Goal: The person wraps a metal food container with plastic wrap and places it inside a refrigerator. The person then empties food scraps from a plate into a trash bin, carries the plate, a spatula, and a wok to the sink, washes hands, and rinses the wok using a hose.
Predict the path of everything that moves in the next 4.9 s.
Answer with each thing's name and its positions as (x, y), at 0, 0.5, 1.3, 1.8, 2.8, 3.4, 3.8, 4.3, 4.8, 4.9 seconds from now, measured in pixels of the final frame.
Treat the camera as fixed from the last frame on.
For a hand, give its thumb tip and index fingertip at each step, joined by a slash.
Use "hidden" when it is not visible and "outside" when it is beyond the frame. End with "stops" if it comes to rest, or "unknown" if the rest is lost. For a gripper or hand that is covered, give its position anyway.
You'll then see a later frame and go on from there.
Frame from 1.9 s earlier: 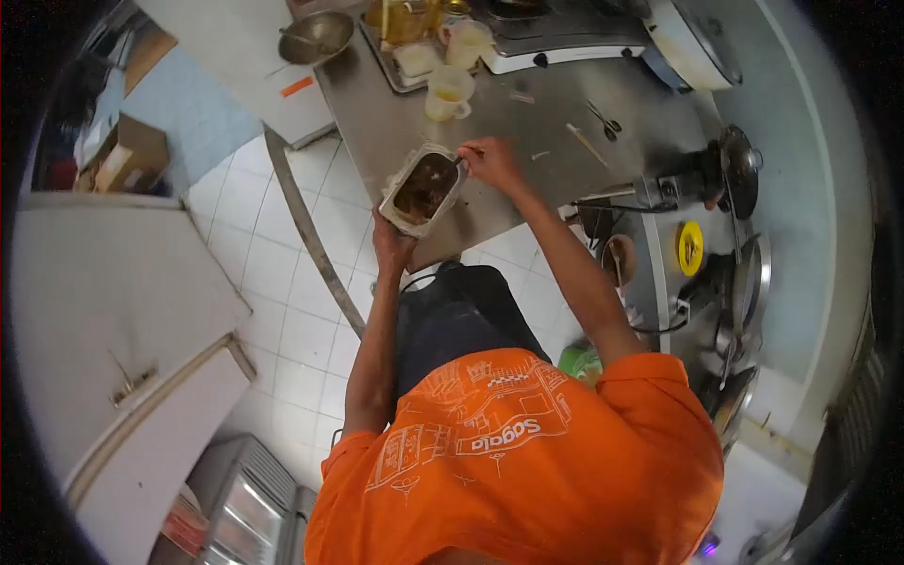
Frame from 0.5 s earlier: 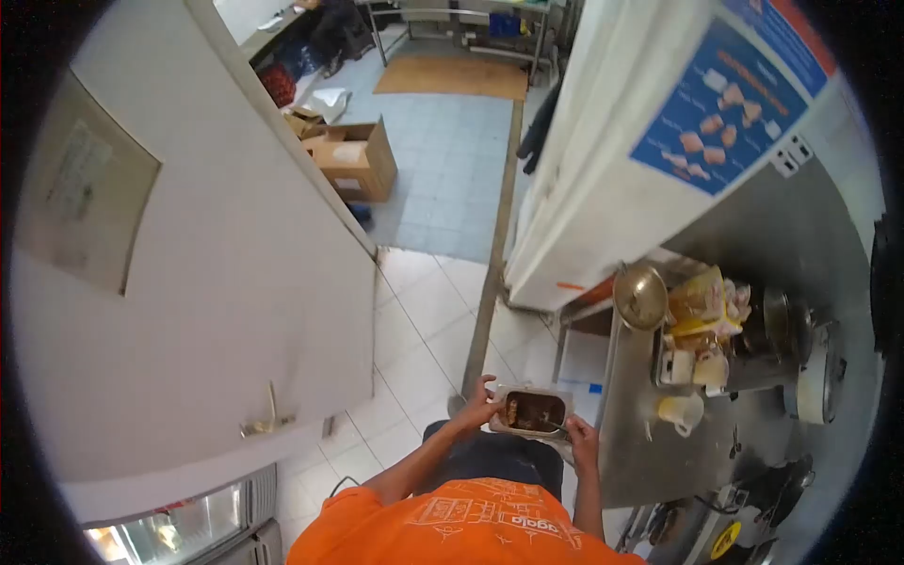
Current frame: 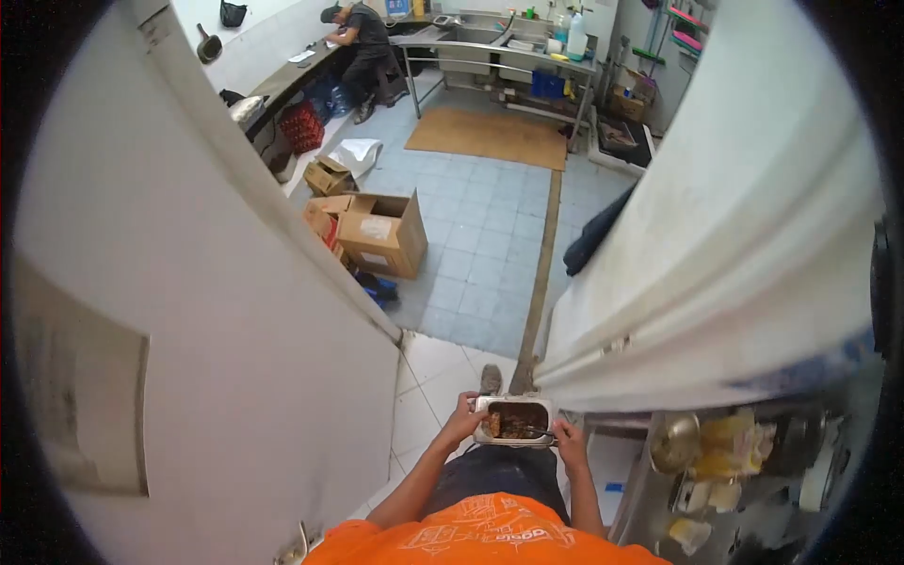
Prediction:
metal food container with chicken and tongs: (514, 421) (455, 217) (426, 83) (390, 64) (333, 32) (281, 67) (266, 98) (285, 110) (273, 96) (273, 90)
crumpled piece of used plastic wrap: hidden hidden hidden hidden (318, 58) (296, 86) (289, 127) (243, 158) stops
left hand: (489, 408)/(475, 391) (436, 224)/(420, 222) (415, 94)/(404, 89) (378, 75)/(376, 78) (338, 39)/(325, 43) (289, 76)/(283, 78) (279, 99)/(273, 112) (297, 108)/(295, 116) (282, 102)/(275, 109) (281, 97)/(273, 104)
right hand: (553, 419)/(549, 419) (488, 202)/(488, 216) (440, 82)/(439, 86) (400, 63)/(400, 66) (334, 27)/(333, 30) (288, 66)/(289, 66) (278, 105)/(282, 103) (236, 137)/(238, 140) (329, 111)/(333, 112) (349, 97)/(353, 97)

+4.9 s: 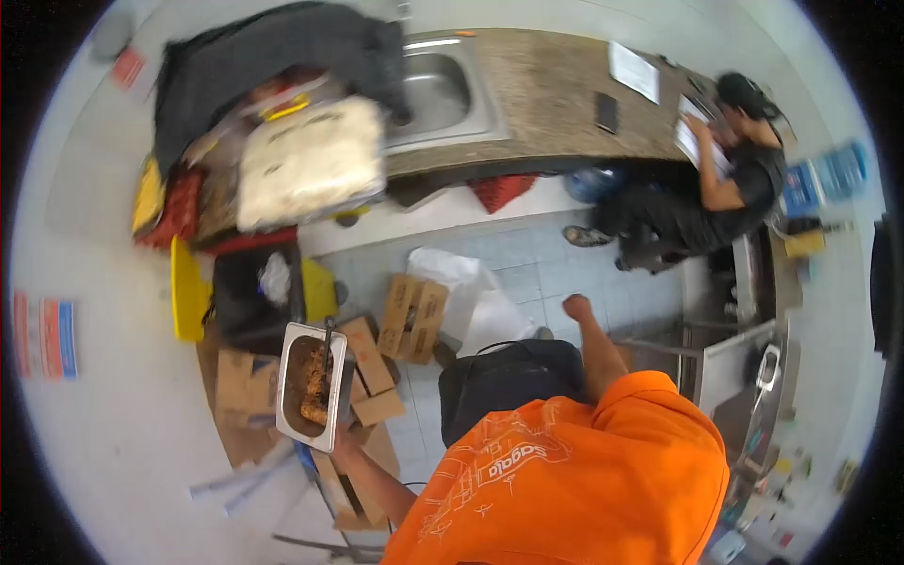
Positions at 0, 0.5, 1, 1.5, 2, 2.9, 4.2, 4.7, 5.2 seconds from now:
metal food container with chicken and tongs: (312, 386) (516, 197) (558, 128) (543, 85) stops
yellow roll of plastic wrap: (805, 244) (805, 244) (805, 244) (805, 244) (805, 244) (802, 237) (790, 275) (732, 220) (630, 168)
left hand: (324, 407)/(297, 405) (518, 215)/(490, 201) (567, 140)/(550, 129) (548, 98)/(533, 90) (574, 149)/(563, 146) (689, 251)/(678, 240) (641, 244)/(631, 237) (584, 122)/(575, 123) (531, 90)/(529, 91)
right hand: (558, 303)/(562, 306) (642, 343)/(638, 346) (675, 332)/(670, 334) (709, 318)/(705, 316) (785, 252)/(785, 251) (810, 226)/(815, 228) (815, 252)/(816, 255) (767, 204)/(764, 204) (669, 133)/(677, 143)

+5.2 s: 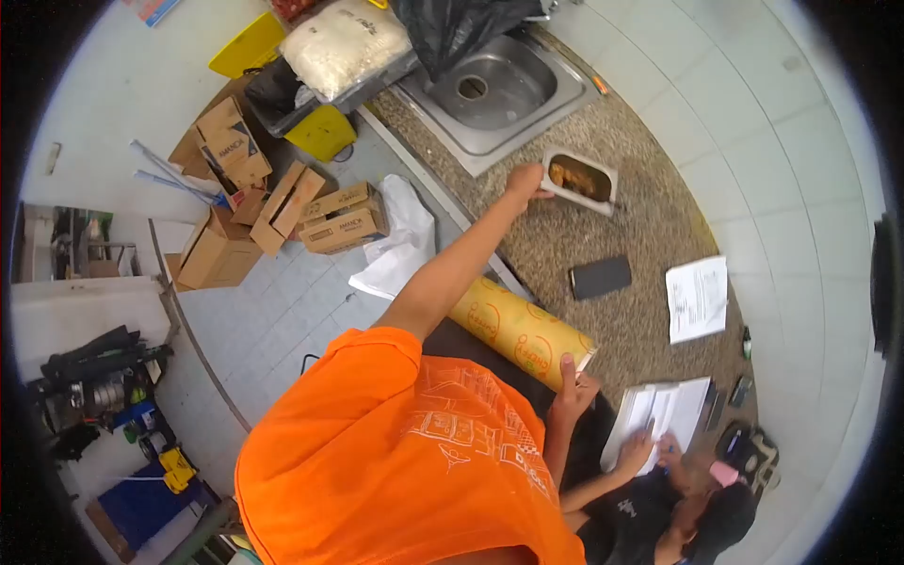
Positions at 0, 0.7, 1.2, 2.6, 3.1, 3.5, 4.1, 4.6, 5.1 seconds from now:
metal food container with chicken and tongs: (579, 181) (588, 155) stops
yellow roll of plastic wrap: (520, 331) (519, 223) (544, 193) (518, 221) (522, 217) (525, 214) (519, 222) stops
left hand: (544, 169)/(545, 170) (559, 126)/(561, 126) (514, 147)/(505, 138) (491, 166)/(491, 161) (495, 159)/(495, 156) (498, 158)/(496, 157) (495, 162)/(494, 161) stops
right hand: (569, 356)/(563, 375) (593, 237)/(581, 242) (612, 235)/(619, 234) (576, 266)/(572, 263) (577, 261)/(574, 261) (532, 193)/(547, 183) (510, 184)/(513, 185) (508, 189)/(512, 182) (505, 187)/(509, 176)

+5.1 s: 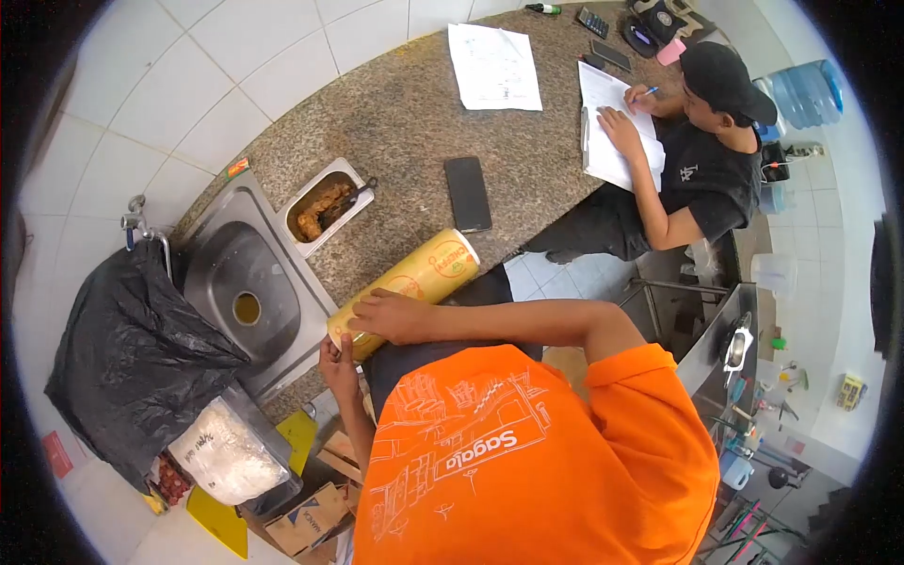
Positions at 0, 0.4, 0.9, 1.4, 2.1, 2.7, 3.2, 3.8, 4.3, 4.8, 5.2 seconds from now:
yellow roll of plastic wrap: (404, 292) (402, 293) (389, 299) (381, 305) (385, 304) (390, 301) (392, 300) (392, 303) stops
left hand: (344, 331)/(339, 325) (343, 331)/(339, 325) (342, 330)/(336, 327) (325, 333)/(320, 326) (319, 328)/(318, 324) (323, 333)/(322, 330) (333, 346)/(331, 342) (334, 348)/(327, 331) (339, 355)/(332, 335) (346, 359)/(332, 338) (336, 343)/(326, 314)
right hand: (375, 327)/(362, 323) (375, 331)/(363, 326) (364, 327)/(346, 316) (361, 328)/(349, 319) (364, 326)/(349, 316) (365, 325)/(352, 313) (425, 297)/(410, 274) stops

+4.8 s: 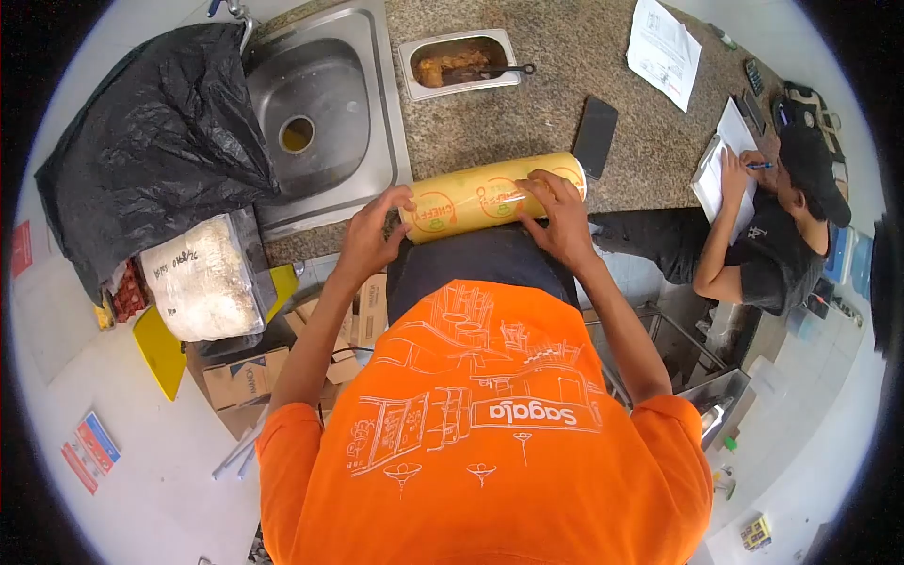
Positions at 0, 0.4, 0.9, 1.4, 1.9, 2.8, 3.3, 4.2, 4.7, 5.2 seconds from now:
yellow roll of plastic wrap: (492, 196) (491, 197) (491, 193) (490, 192) (487, 185) (448, 222) (460, 187) (469, 193) (459, 195) (454, 192)
left hand: (408, 225)/(408, 195) (409, 202)/(417, 167) (410, 194)/(430, 175) (407, 197)/(427, 181) (412, 201)/(412, 168) (479, 237)/(469, 234) (483, 173)/(501, 188) (505, 171)/(496, 145) (514, 179)/(512, 169) (523, 183)/(516, 178)
right hand: (527, 209)/(525, 179) (525, 211)/(523, 178) (522, 207)/(523, 174) (537, 195)/(544, 165) (565, 157)/(560, 157) (356, 210)/(350, 196) (532, 163)/(521, 142) (529, 167)/(527, 145) (532, 188)/(534, 176) (528, 184)/(528, 168)

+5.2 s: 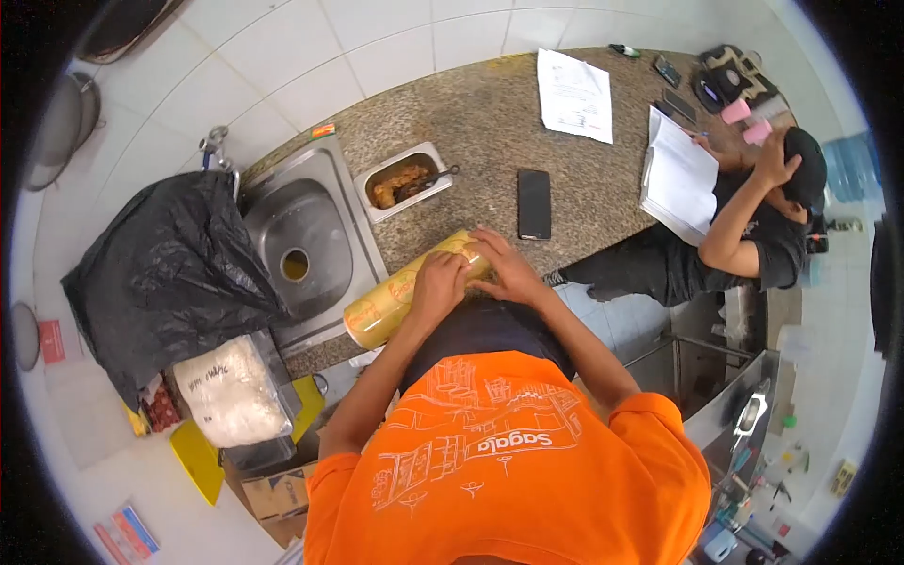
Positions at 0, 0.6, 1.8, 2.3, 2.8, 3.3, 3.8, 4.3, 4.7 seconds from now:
yellow roll of plastic wrap: (418, 288) (408, 276) (409, 278) (409, 280) (410, 281) (408, 282) (406, 266) (422, 235) (415, 191)
left hand: (470, 266)/(464, 263) (441, 275)/(440, 241) (405, 287)/(397, 262) (372, 305)/(373, 281) (356, 318)/(361, 289) (343, 317)/(348, 296) (342, 281)/(339, 285) (336, 259)/(339, 258) (302, 140)/(309, 141)
right hand: (476, 265)/(472, 252) (471, 258)/(467, 257) (471, 248)/(467, 244) (469, 249)/(467, 244) (468, 247)/(465, 243) (466, 246)/(465, 241) (486, 236)/(479, 236) (552, 190)/(541, 188) (456, 68)/(450, 72)

